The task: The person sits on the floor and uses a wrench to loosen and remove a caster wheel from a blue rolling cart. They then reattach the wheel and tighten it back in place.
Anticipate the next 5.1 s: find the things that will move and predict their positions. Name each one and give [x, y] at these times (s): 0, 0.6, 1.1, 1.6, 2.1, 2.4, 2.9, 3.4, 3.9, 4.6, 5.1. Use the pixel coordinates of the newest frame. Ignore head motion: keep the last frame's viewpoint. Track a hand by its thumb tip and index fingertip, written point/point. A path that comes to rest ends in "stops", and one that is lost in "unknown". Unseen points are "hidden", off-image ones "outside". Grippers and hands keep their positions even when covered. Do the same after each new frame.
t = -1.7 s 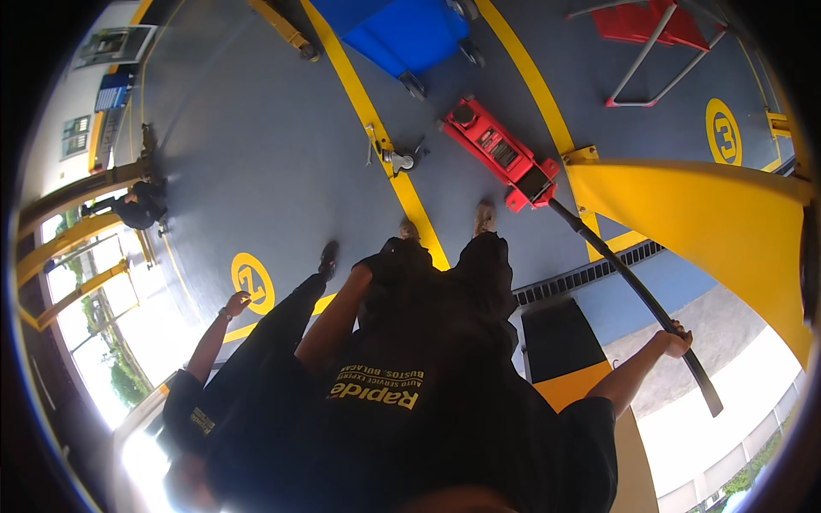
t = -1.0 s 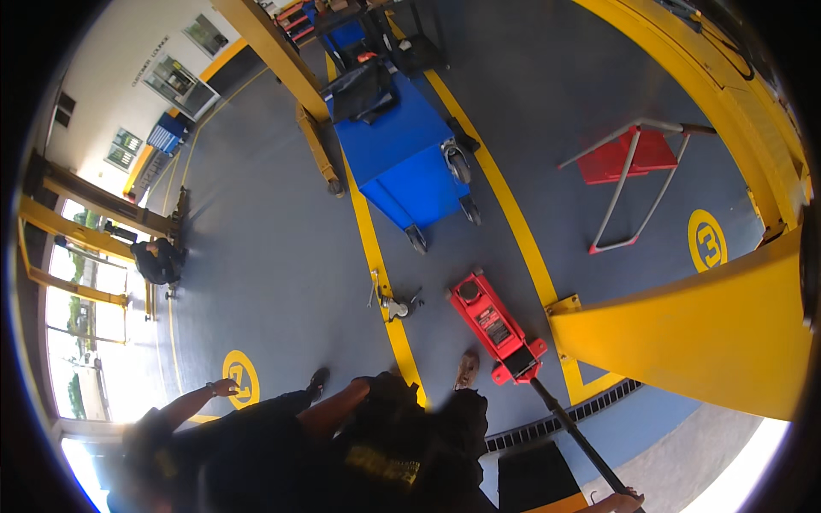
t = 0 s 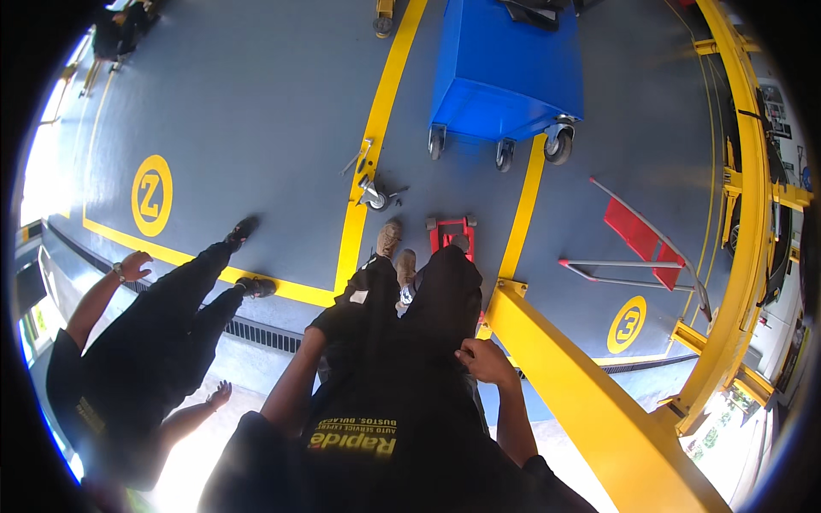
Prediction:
swivel caster wheel: [373, 195] [373, 195] [373, 195] [373, 195] [373, 195] [373, 195] [383, 196] [379, 209] [395, 202] [418, 173] [417, 180]
left hand: [362, 325]/[359, 323] [408, 339]/[406, 336] [361, 194]/[355, 192] [356, 162]/[349, 163] [348, 173]/[338, 178] [362, 174]/[350, 185] [371, 186]/[360, 194] [381, 206]/[372, 204] [370, 205]/[367, 195] [404, 174]/[397, 163] [397, 171]/[385, 174]
right hand: [452, 353]/[463, 356] [514, 339]/[524, 335] [406, 183]/[409, 182] [394, 202]/[390, 198] [384, 195]/[378, 191] [383, 173]/[383, 173] [380, 170]/[379, 171] [391, 190]/[392, 194] [379, 185]/[377, 186] [405, 156]/[401, 156] [399, 165]/[396, 162]

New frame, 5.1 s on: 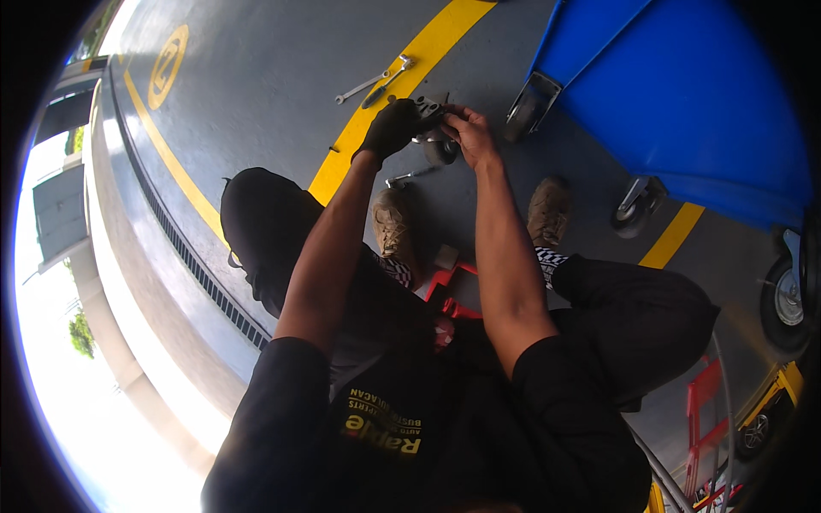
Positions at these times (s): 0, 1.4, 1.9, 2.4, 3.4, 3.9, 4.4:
swivel caster wheel: [436, 132] [422, 183] [423, 185] [424, 185] [428, 189] [439, 173] [398, 48]
left hand: [434, 119]/[413, 118] [429, 148]/[404, 154] [424, 154]/[407, 158] [423, 153]/[407, 156] [425, 158]/[412, 164] [433, 156]/[428, 142] [415, 75]/[378, 3]
right hand: [446, 113]/[443, 106] [436, 157]/[437, 149] [433, 159]/[432, 149] [430, 161]/[426, 146] [433, 151]/[427, 150] [436, 139]/[432, 134] [418, 2]/outside

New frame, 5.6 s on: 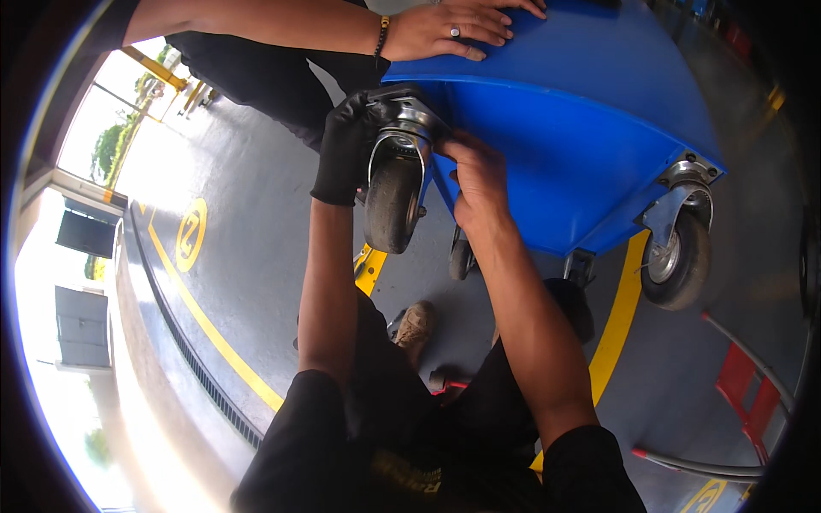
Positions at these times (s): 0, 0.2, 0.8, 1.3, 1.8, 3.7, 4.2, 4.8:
left hand: [386, 109]/[395, 100] [391, 111]/[398, 103] [398, 109]/[405, 100] [389, 108]/[389, 92] [402, 116]/[406, 97] [397, 131]/[399, 119] [410, 138]/[410, 126] [412, 133]/[408, 120]
right hand: [439, 142]/[441, 130] [437, 142]/[435, 130] [446, 130]/[440, 134] [444, 134]/[438, 133] [443, 131]/[435, 126] [444, 126]/[440, 122] [454, 133]/[454, 130] [449, 135]/[446, 132]

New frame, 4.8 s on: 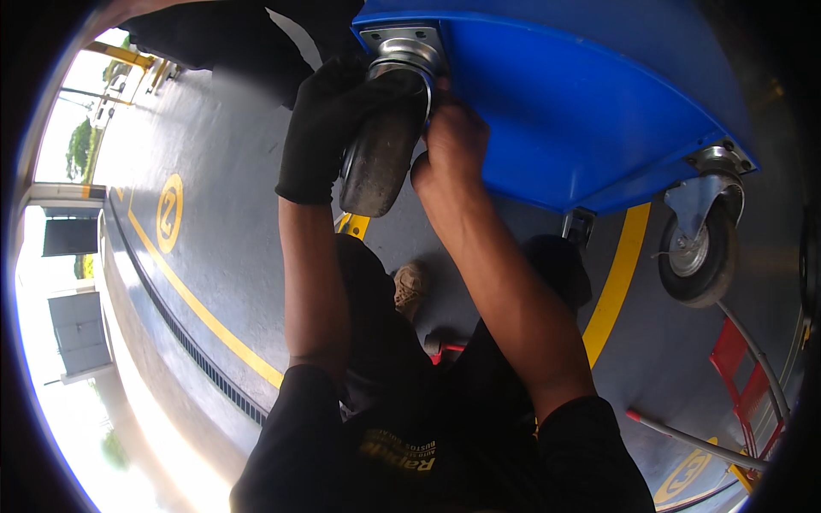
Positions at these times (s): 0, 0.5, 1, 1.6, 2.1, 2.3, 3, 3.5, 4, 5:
left hand: [391, 83]/[386, 68] [389, 90]/[381, 70] [385, 85]/[372, 66] [393, 84]/[374, 71] [386, 83]/[375, 68] [382, 90]/[378, 72] [372, 97]/[373, 75] [384, 99]/[386, 79] [380, 96]/[384, 77] [387, 93]/[387, 78]

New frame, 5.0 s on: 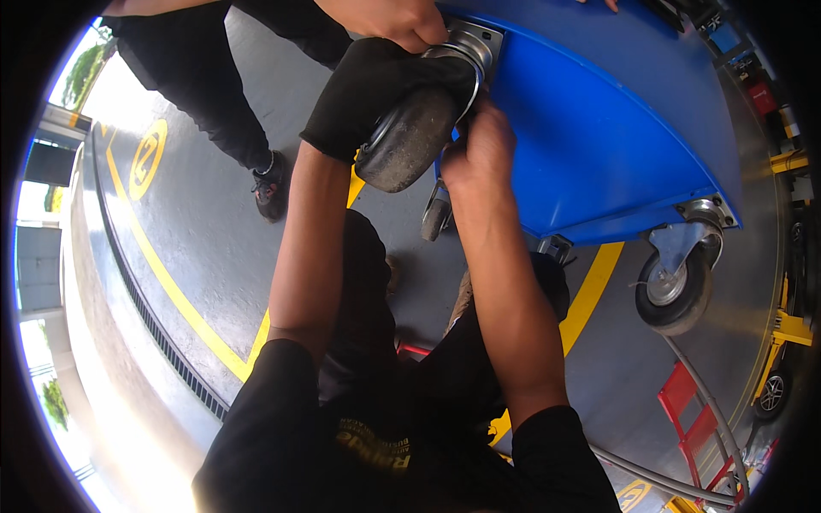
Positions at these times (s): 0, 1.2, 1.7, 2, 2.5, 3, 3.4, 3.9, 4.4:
swivel caster wheel: [416, 118] [410, 113] [406, 112] [404, 111] [408, 113] [407, 114] [413, 119] [424, 78] [424, 78]
left hand: [427, 70]/[428, 57] [421, 65]/[425, 56] [423, 67]/[422, 56] [426, 64]/[422, 50] [433, 68]/[427, 50] [422, 72]/[419, 57] [382, 98]/[396, 73] [291, 157]/[304, 138] [293, 175]/[303, 160]
right hand: [480, 81]/[469, 76] [480, 78]/[473, 73] [482, 79]/[466, 69] [481, 75]/[467, 67] [487, 78]/[469, 68] [482, 77]/[465, 68] [462, 126]/[452, 127] [368, 241]/[368, 237] [356, 298]/[338, 291]

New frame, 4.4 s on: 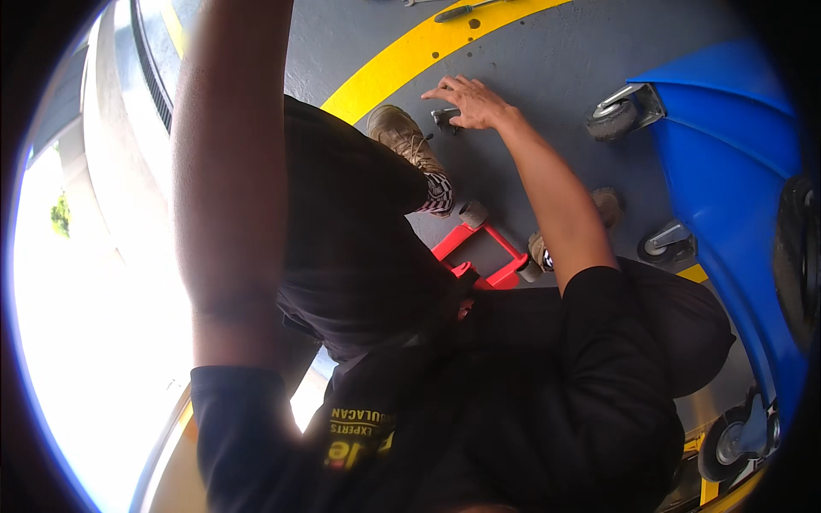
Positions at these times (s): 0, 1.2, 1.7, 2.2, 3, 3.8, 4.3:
small black bolt: hidden [564, 35] [619, 64] [631, 78] [654, 108] [705, 82] [660, 9]
left hand: outside [570, 14]/[588, 6] [614, 60]/[610, 48] [626, 68]/[613, 50] [652, 83]/[640, 99] [695, 69]/[689, 83] [629, 21]/[617, 14]
right hand: [453, 115]/[433, 96] [571, 44]/[570, 37] [618, 74]/[619, 58] [630, 83]/[643, 86] [643, 65]/[641, 61] [754, 123]/[751, 124] [765, 101]/[758, 95]

